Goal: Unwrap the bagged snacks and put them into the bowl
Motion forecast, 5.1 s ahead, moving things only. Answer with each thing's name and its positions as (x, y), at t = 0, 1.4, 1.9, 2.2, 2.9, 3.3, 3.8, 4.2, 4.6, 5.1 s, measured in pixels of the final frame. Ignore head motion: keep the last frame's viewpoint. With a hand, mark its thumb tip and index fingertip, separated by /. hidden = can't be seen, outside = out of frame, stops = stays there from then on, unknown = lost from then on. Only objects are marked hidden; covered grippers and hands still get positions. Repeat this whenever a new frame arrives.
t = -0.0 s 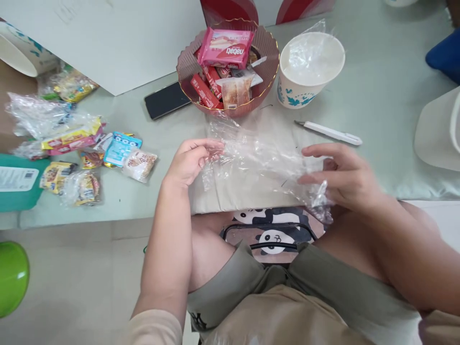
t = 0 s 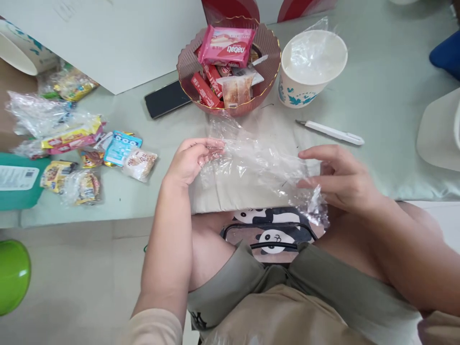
clear plastic wrap sheet: (262, 168) (264, 169) (268, 165) (261, 159) (255, 156) (256, 158) (257, 158) (258, 177) (256, 187) (274, 139)
left hand: (214, 147)/(220, 146) (225, 147)/(218, 126) (220, 150)/(218, 129) (214, 147)/(211, 124) (208, 145)/(204, 122) (212, 145)/(207, 122) (221, 149)/(212, 124) (222, 172)/(226, 129) (228, 181)/(238, 142) (266, 157)/(267, 152)
right hand: (302, 180)/(302, 185) (304, 149)/(300, 144) (324, 165)/(312, 153) (311, 168)/(304, 157) (298, 165)/(301, 140) (303, 169)/(313, 130) (298, 176)/(298, 140) (291, 151)/(284, 133) (260, 193)/(248, 182) (276, 160)/(264, 160)

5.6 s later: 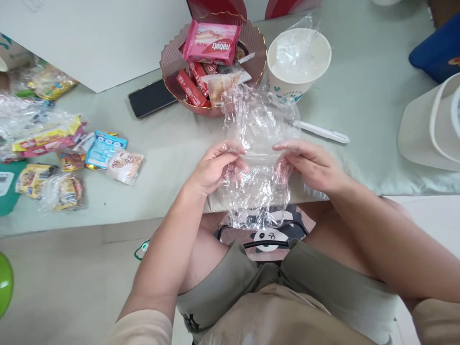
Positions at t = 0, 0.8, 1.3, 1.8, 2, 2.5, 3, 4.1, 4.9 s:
clear plastic wrap sheet: (257, 155) (251, 172) (257, 177) (265, 160) (259, 150) (263, 162) (264, 172) (328, 86) hidden
left hand: (244, 157)/(241, 155) (240, 163)/(239, 147) (253, 170)/(240, 154) (255, 164)/(252, 153) (252, 153)/(249, 149) (242, 145)/(238, 154) (249, 172)/(252, 156) (248, 160)/(244, 152) (250, 158)/(249, 159)
right hand: (280, 153)/(265, 153) (294, 154)/(286, 159) (285, 143)/(289, 123) (275, 153)/(284, 121) (267, 164)/(272, 146) (284, 152)/(283, 153) (267, 172)/(267, 150) (317, 101)/(338, 103) (253, 50)/(254, 60)

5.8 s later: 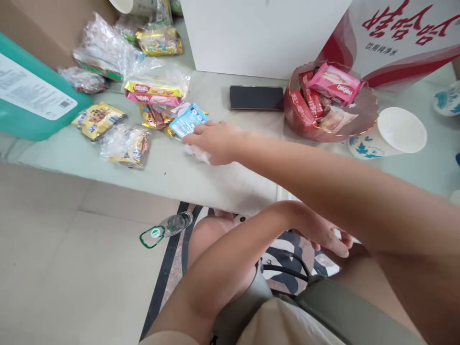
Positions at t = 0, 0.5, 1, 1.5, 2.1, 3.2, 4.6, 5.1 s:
clear plastic wrap sheet: (199, 152) (377, 191) (345, 167) (348, 161) (328, 152) (340, 182) (335, 182) (336, 185)
small pinkish snack packet: (199, 152) (377, 191) (346, 167) (350, 160) (331, 152) (333, 176) (344, 186) (347, 187)
white utility knife: (390, 180) (393, 177) (397, 175) (397, 177) (373, 185) (449, 189) stops
right hand: (213, 158)/(186, 146) (386, 177)/(358, 175) (380, 172)/(375, 162) (399, 177)/(386, 177) (375, 187)/(364, 194) (370, 197)/(358, 200) (387, 199)/(378, 198) (361, 206)/(355, 188)

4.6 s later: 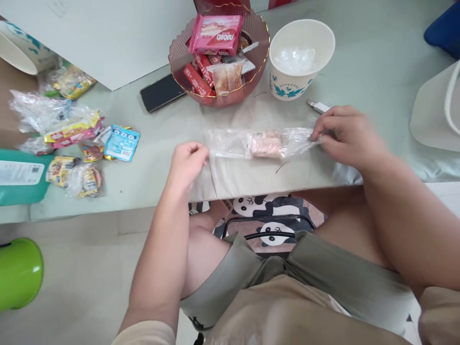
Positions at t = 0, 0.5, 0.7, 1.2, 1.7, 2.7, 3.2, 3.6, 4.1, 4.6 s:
clear plastic wrap sheet: (260, 144) (259, 146) (245, 148) (242, 141) (256, 137) (260, 127) (257, 138) (258, 150) (257, 162) (258, 158)
small pinkish snack packet: (265, 145) (264, 146) (256, 149) (252, 144) (253, 146) (261, 147) (262, 151) stops
left hand: (204, 151)/(206, 155) (223, 133)/(225, 141) (206, 118)/(213, 136) (208, 107)/(211, 126) (198, 105)/(203, 124) (231, 142)/(232, 133) (229, 145)/(232, 147) (224, 177)/(224, 182) (240, 170)/(240, 176) (240, 141)/(247, 133)
right hand: (322, 138)/(312, 142) (293, 158)/(283, 141) (295, 150)/(288, 148) (294, 138)/(292, 141) (315, 112)/(313, 119) (293, 137)/(280, 126) (287, 136)/(281, 141) (293, 170)/(287, 165) (276, 158)/(269, 148) (271, 160)/(261, 142)

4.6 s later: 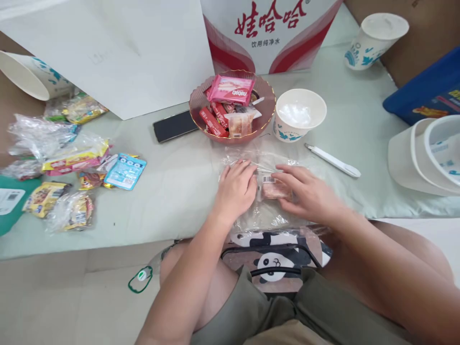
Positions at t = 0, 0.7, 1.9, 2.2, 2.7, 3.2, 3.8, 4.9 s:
clear plastic wrap sheet: (267, 192) (276, 192) (271, 191) (275, 191) (282, 182) (263, 171) (257, 169) (281, 169)
small pinkish snack packet: (274, 186) (266, 104) (261, 103) stops
left hand: (251, 176)/(256, 168) (253, 185)/(259, 176) (238, 171)/(227, 148) (228, 161)/(226, 153) (230, 156)/(225, 160) (218, 148)/(208, 155) (210, 150)/(201, 154) (230, 164)/(229, 165)
right hand: (281, 195)/(271, 178) (275, 111)/(270, 106) (307, 172)/(304, 176) (327, 164)/(323, 170) (340, 144)/(336, 134) (301, 159)/(309, 163) (300, 211)/(287, 195) (323, 156)/(320, 156)

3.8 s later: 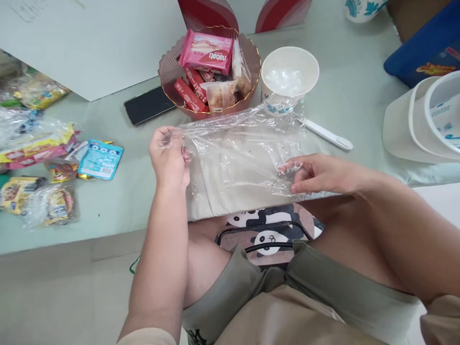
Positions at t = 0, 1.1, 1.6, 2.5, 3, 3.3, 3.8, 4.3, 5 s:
clear plastic wrap sheet: (241, 149) (267, 146) (265, 153) (256, 159) (243, 157) (238, 161) (240, 168) (237, 163) (245, 170)
left hand: (187, 129)/(176, 135) (212, 145)/(211, 146) (196, 143)/(191, 142) (202, 156)/(202, 131) (217, 162)/(205, 128) (213, 165)/(201, 128) (209, 163)/(199, 128) (272, 194)/(273, 187) (223, 165)/(217, 158)
right hand: (286, 190)/(275, 175) (312, 129)/(308, 130) (320, 127)/(330, 125) (301, 155)/(297, 133) (274, 180)/(263, 160) (273, 188)/(258, 162) (274, 178)/(265, 160) (278, 168)/(276, 170) (276, 188)/(274, 191)

